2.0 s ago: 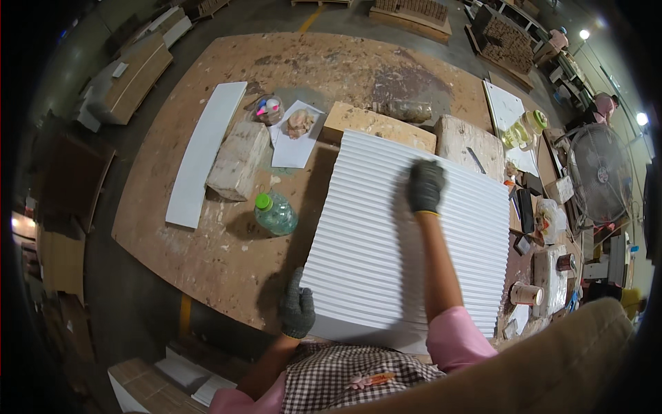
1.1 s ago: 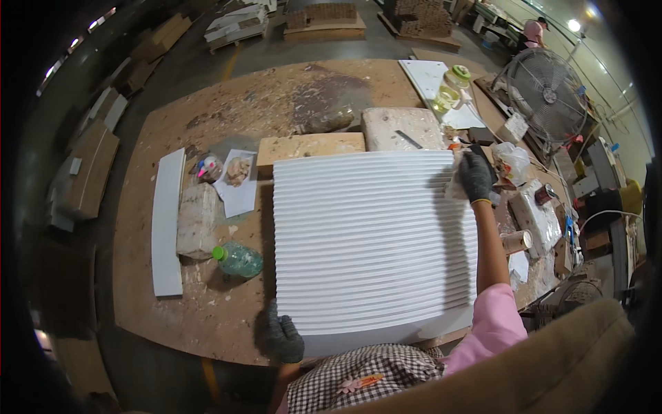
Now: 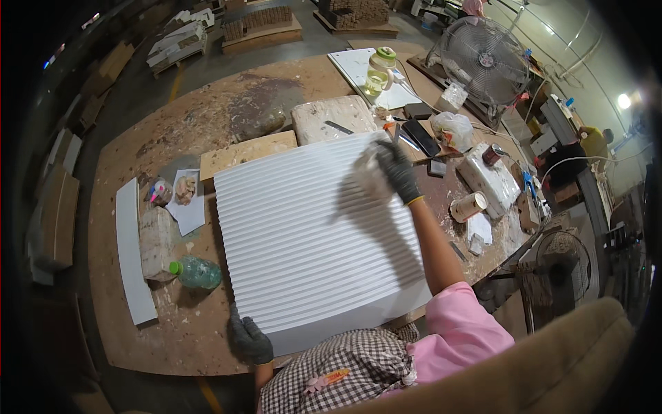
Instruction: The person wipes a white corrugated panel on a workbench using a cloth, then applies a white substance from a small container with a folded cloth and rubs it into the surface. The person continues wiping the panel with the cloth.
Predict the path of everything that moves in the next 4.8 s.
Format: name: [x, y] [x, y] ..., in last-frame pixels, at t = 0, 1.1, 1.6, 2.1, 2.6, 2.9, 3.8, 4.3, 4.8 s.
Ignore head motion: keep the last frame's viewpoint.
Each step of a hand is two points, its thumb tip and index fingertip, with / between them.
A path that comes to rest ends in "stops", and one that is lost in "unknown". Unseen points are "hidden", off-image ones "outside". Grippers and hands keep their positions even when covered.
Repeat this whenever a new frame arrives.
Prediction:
white wiping cloth: [370, 174] [216, 250] [303, 235] [318, 248] [219, 299] [331, 273] [440, 230] [445, 217] [429, 204]
left hand: [243, 321]/[233, 308] [251, 312]/[235, 302] [254, 317]/[249, 308] [256, 318]/[252, 312] [262, 317]/[248, 313] [259, 319]/[246, 312] [234, 320]/[233, 310] [233, 319]/[231, 306] [206, 319]/[211, 305]
right hand: [372, 158]/[371, 148] [228, 261]/[224, 252] [301, 256]/[298, 225] [321, 259]/[314, 246] [233, 298]/[220, 287] [336, 283]/[325, 267] [444, 244]/[447, 229] [450, 231]/[453, 218] [413, 259]/[418, 243]

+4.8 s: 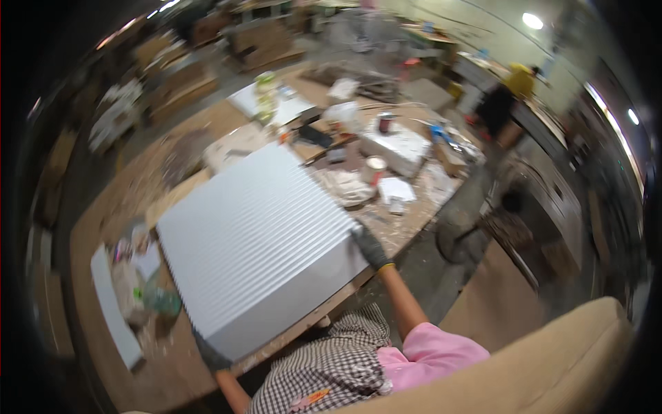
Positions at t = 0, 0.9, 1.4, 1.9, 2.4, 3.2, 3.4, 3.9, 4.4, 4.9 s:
small white folded pad: [396, 206] [396, 206] [422, 203] [427, 186] [403, 181] [366, 177] [364, 176] [368, 183] [392, 174] [378, 171]
red and white paper cup: [373, 170] [373, 170] [373, 170] [373, 170] [373, 170] [402, 159] [391, 143] [382, 152] stops
left hand: [187, 332]/[189, 319] [212, 296]/[205, 289] [197, 320]/[185, 318] [394, 218]/[393, 203] [408, 201]/[387, 183] [345, 192]/[367, 189] [350, 193]/[362, 188] [370, 205]/[348, 186] [383, 185]/[378, 178] [358, 177]/[365, 178]
right hand: [354, 236]/[356, 221] [361, 226]/[369, 223] [403, 212]/[408, 209] [422, 191]/[421, 185] [409, 190]/[397, 176] [402, 156]/[404, 137] [392, 142]/[395, 123] [391, 158]/[392, 142] [395, 179]/[394, 178] [378, 179]/[381, 180]

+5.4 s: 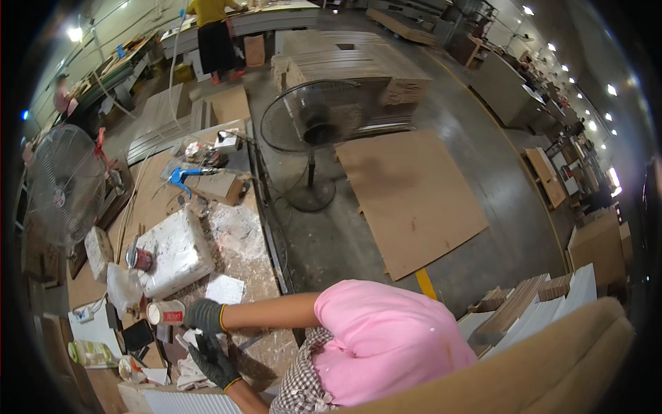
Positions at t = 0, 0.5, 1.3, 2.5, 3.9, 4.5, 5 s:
small white folded pad: [192, 337] [197, 340] [203, 351] [205, 357] [206, 362] [231, 386] [246, 404]
small paste-covered spatula: hidden [213, 300] [210, 319] [214, 341] [212, 341] [199, 313] hidden
left hand: [189, 347]/[191, 337] [208, 341]/[192, 344] [217, 349]/[194, 352] [219, 354]/[195, 358] [219, 358]/[197, 363] [246, 383]/[223, 392] [257, 399]/[237, 411]
right hand: [201, 326]/[195, 321] [213, 287]/[213, 288] [212, 306]/[210, 304] [221, 330]/[219, 329] [215, 328]/[214, 327] [202, 315]/[189, 312] [194, 299]/[174, 298]

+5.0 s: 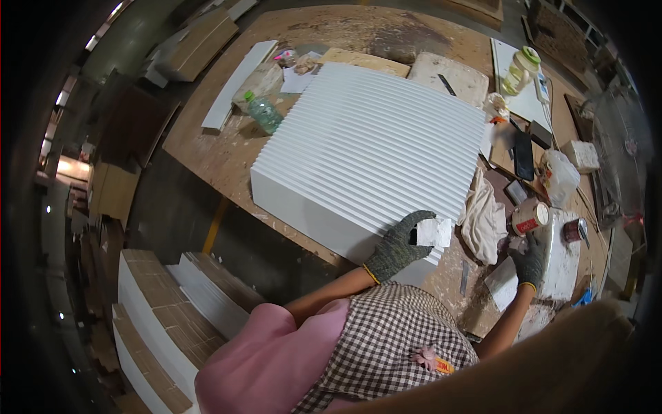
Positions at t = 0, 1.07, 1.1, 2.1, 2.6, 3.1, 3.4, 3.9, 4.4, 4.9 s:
small white folded pad: [433, 233] [425, 214] [426, 215] [511, 278] [524, 285] [344, 165] [316, 148] [308, 146] [314, 147] [304, 144]
red and white paper cup: [529, 217] [527, 251] stops
left hand: [430, 249]/[432, 214] [420, 230]/[419, 197] [420, 231]/[419, 198] [429, 297]/[436, 272] [321, 222]/[321, 199] [259, 182]/[255, 173] stops
right hand: [519, 246]/[532, 229] [536, 248]/[552, 237] [533, 247]/[550, 236] [504, 277]/[520, 271] [530, 286]/[527, 271] [343, 169]/[354, 155] [317, 158]/[316, 141] [312, 156]/[308, 140] [315, 156]/[312, 141] [309, 154]/[306, 139]

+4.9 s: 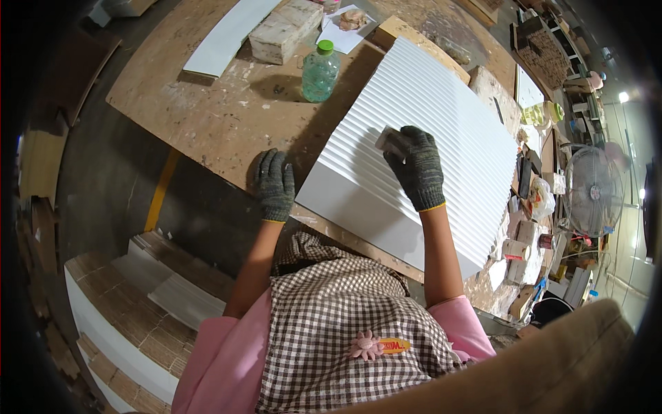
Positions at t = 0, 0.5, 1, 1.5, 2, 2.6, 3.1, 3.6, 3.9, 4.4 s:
small white folded pad: [390, 141] [408, 153] [408, 143] [399, 132] [406, 144] [386, 129] [370, 121] [356, 114] [356, 113] [347, 107]
right hand: [395, 156]/[395, 136] [405, 164]/[408, 146] [407, 155]/[407, 142] [402, 145]/[398, 132] [411, 155]/[408, 139] [386, 139]/[380, 125] [377, 133]/[369, 120] [363, 125]/[354, 112] [364, 122]/[355, 111] [356, 120]/[350, 107]

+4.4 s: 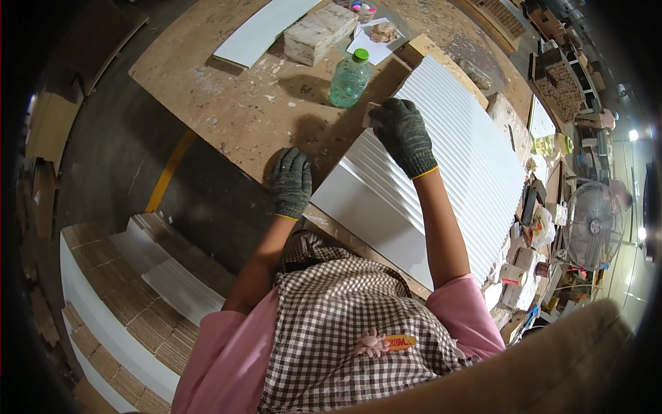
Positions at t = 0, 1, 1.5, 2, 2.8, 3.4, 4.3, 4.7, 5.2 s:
small white folded pad: [373, 116] [392, 129] [384, 118] [405, 144] [407, 183] [424, 189] [441, 214] [390, 179] [391, 178]
left hand: [306, 165]/[301, 156] [305, 165]/[303, 155] [304, 165]/[303, 155] [308, 166]/[303, 154] [329, 193]/[316, 163] [326, 192]/[311, 165] stops
right hand: [380, 130]/[376, 117] [395, 140]/[390, 128] [388, 131]/[385, 118] [409, 157]/[405, 142] [409, 195]/[404, 182] [422, 201]/[418, 189] [436, 220]/[437, 209] [388, 190]/[382, 179] [390, 189]/[391, 176]

